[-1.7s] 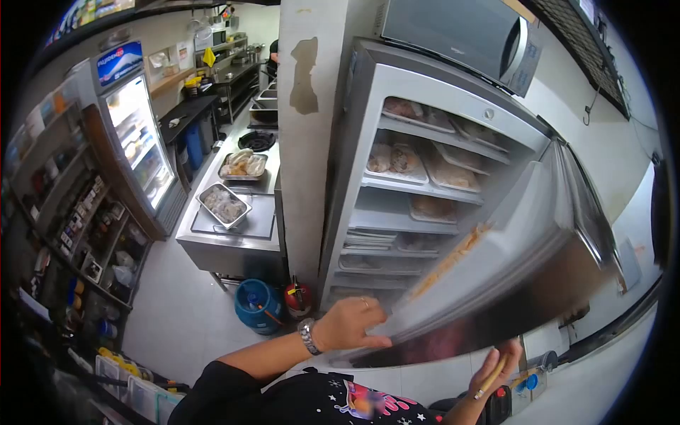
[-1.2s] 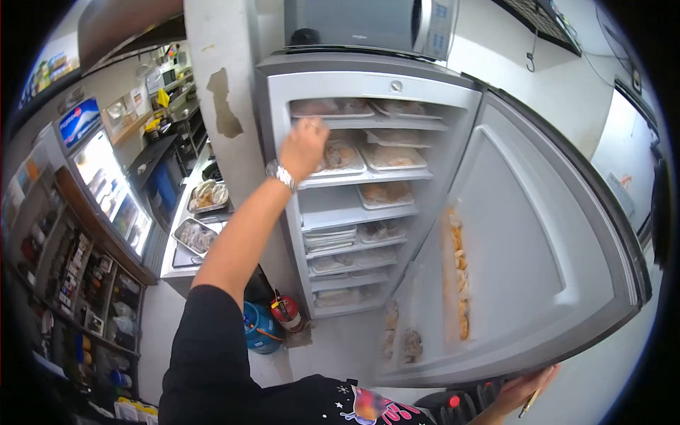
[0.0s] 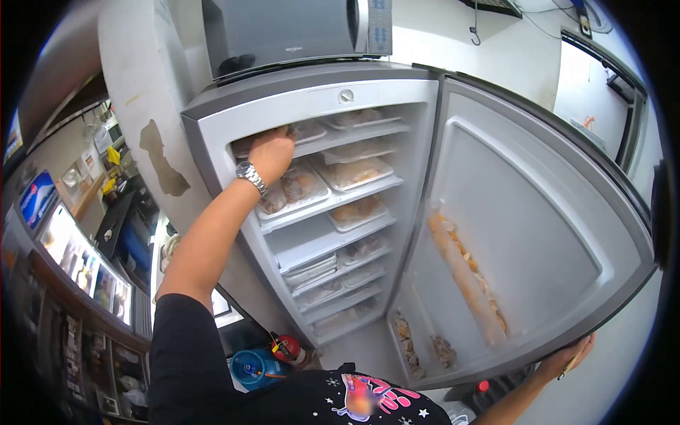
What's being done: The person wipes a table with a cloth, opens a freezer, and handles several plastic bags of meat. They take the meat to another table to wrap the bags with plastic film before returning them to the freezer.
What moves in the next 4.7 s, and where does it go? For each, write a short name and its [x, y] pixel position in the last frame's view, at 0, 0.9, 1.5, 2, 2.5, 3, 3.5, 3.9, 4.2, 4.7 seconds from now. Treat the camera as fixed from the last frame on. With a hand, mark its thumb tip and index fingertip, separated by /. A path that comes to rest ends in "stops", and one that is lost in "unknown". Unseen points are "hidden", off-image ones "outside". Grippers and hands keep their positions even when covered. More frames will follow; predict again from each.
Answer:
silver freezer door: [521, 236] [516, 242] [483, 214] [490, 230] [514, 217] stops
white tray of bagged meat: [292, 135] [285, 142] [284, 136] [290, 133] [324, 160] [307, 169] [312, 190] [316, 198] stops
yellow pen: [571, 364] [570, 362] [583, 343] [601, 348] [499, 269] [372, 186] [389, 234] [388, 243] stops
left hand: [286, 147]/[287, 142] [283, 151]/[282, 149] [263, 141]/[262, 135] [265, 153]/[266, 140] [321, 195]/[318, 185] [328, 212]/[320, 210] [338, 257]/[337, 254] [344, 268]/[343, 264] stops
right hand: [588, 339]/[588, 326] [586, 334]/[585, 324] [584, 329]/[594, 316] [603, 346]/[602, 328] [477, 265]/[459, 261] [348, 184]/[335, 200] [359, 234]/[346, 231] [359, 244]/[348, 241] stops

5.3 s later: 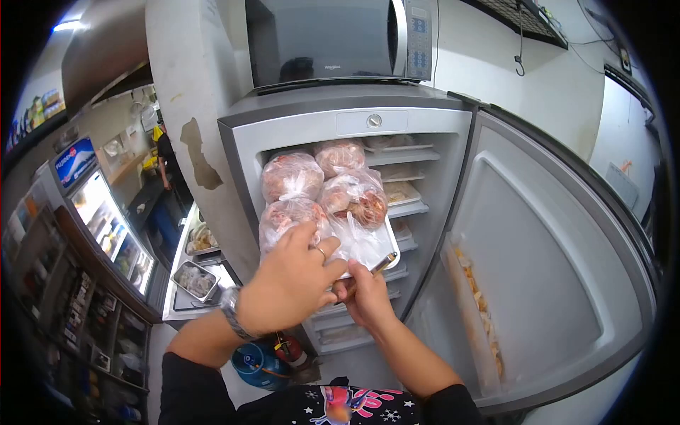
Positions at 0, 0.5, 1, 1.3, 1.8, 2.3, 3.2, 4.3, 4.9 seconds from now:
white tray of bagged meat: [324, 212] [329, 221] [329, 216] [328, 216] [331, 213] [329, 214] [317, 192] [313, 158] [313, 158]
clear plastic bag of meat: [354, 202] [366, 198] [367, 195] [366, 194] [368, 186] [388, 171] [217, 111] [220, 320] [262, 364]
yellow pen: [377, 269] [372, 256] [370, 249] [369, 248] [374, 240] [370, 242] [362, 230] hidden hidden
left hand: [329, 289]/[338, 268] [349, 207]/[386, 186] [350, 202]/[377, 184] [350, 198]/[378, 184] [354, 192]/[377, 175] [386, 176]/[401, 143] [178, 125]/[203, 94] [202, 320]/[208, 307] unknown
right hand: [350, 261]/[341, 263] [350, 246]/[340, 250] [348, 240]/[342, 245] [347, 239]/[342, 245] [352, 230]/[346, 236] [349, 232]/[346, 240] [348, 211]/[336, 217] [367, 258]/[362, 257] unknown

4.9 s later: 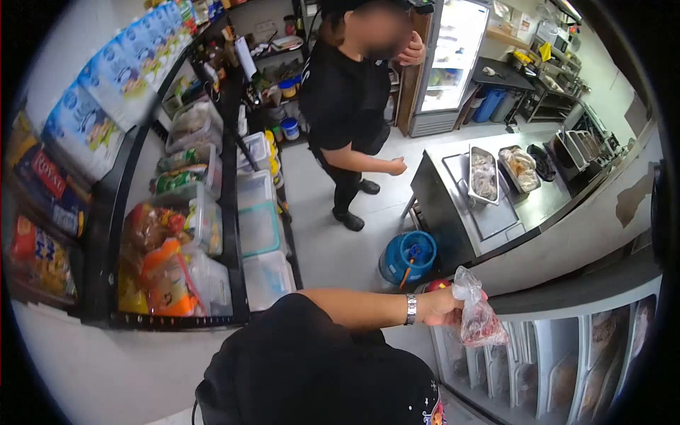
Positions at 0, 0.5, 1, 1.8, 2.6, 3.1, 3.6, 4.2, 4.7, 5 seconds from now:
clear plastic bag of meat: [466, 343] [428, 378] [447, 365] [409, 368] outside outside hidden hidden hidden hidden

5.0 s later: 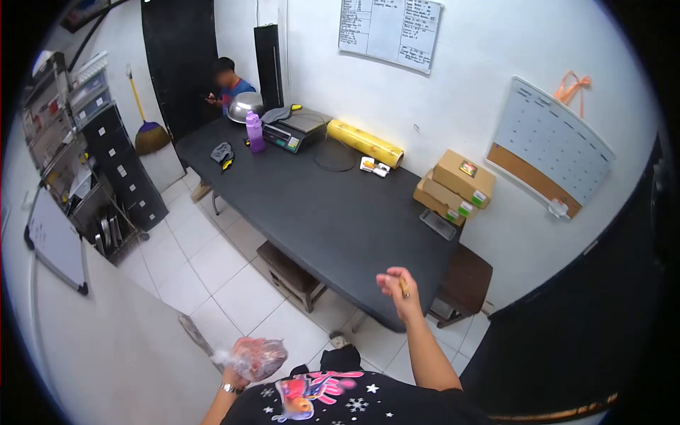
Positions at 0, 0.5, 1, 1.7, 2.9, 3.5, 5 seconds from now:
clear plastic bag of meat: [257, 358] [247, 281] [249, 260] [224, 299] outside outside hidden
yellow roll of plastic film: [365, 143] [365, 143] [356, 122] [317, 96] [179, 424] hidden hidden
yellow pen: [404, 287] hidden hidden [336, 95] [159, 402] hidden hidden
left hand: [243, 347]/[250, 342] [246, 264]/[250, 264] [248, 247]/[253, 249] [219, 280]/[226, 279] outside outside unknown
right hand: [387, 277]/[389, 272] [398, 157]/[406, 162] [395, 144]/[399, 147] [339, 91]/[341, 88] [182, 412]/[157, 409] unknown

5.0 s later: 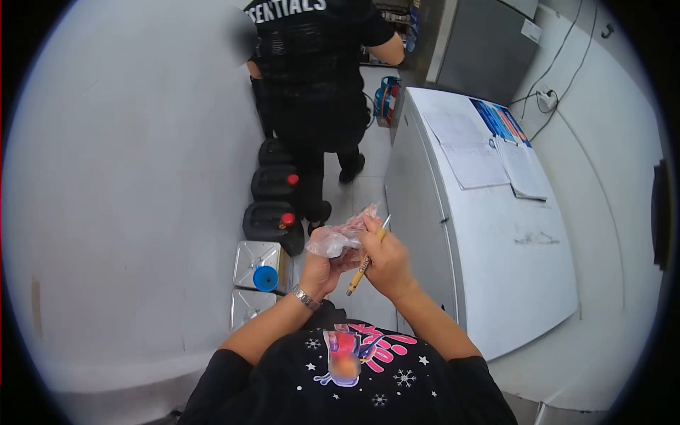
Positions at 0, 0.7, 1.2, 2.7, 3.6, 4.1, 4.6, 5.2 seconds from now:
clear plastic bag of meat: [342, 242] [357, 147] [349, 79] [370, 17] [377, 17] [375, 22] [376, 15] [380, 21]
yellow pen: [367, 258] [367, 127] [398, 69] [387, 16] [381, 20] [388, 3] [379, 17] [385, 25]
left hand: [333, 236]/[338, 233] [357, 152]/[370, 152] [339, 77]/[357, 82] [359, 15]/[374, 20] [373, 11]/[385, 19] [372, 17]/[381, 23] [373, 11]/[383, 16] [380, 17]/[387, 23]
right hand: [362, 247]/[363, 233] [363, 121]/[362, 116] [387, 67]/[387, 69] [382, 16]/[387, 15] [382, 20]/[384, 19] [390, 4]/outside [378, 16]/[382, 16] [388, 23]/[389, 25]

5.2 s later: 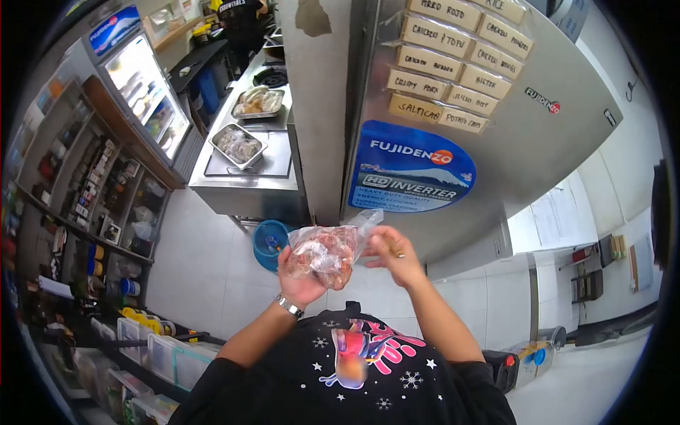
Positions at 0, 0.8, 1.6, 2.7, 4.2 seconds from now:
clear plastic bag of meat: [323, 255] [365, 268] [381, 273] [401, 267] [277, 266]
yellow pen: [395, 253] [410, 256] [410, 254] [458, 232] [317, 226]
left hand: [285, 245]/[322, 231] [342, 253]/[365, 252] [363, 264]/[376, 259] [383, 260]/[399, 257] [248, 279]/[274, 248]
right hand: [372, 238]/[373, 236] [385, 247]/[393, 244] [391, 243]/[396, 243] [444, 228]/[449, 224] [304, 236]/[310, 222]

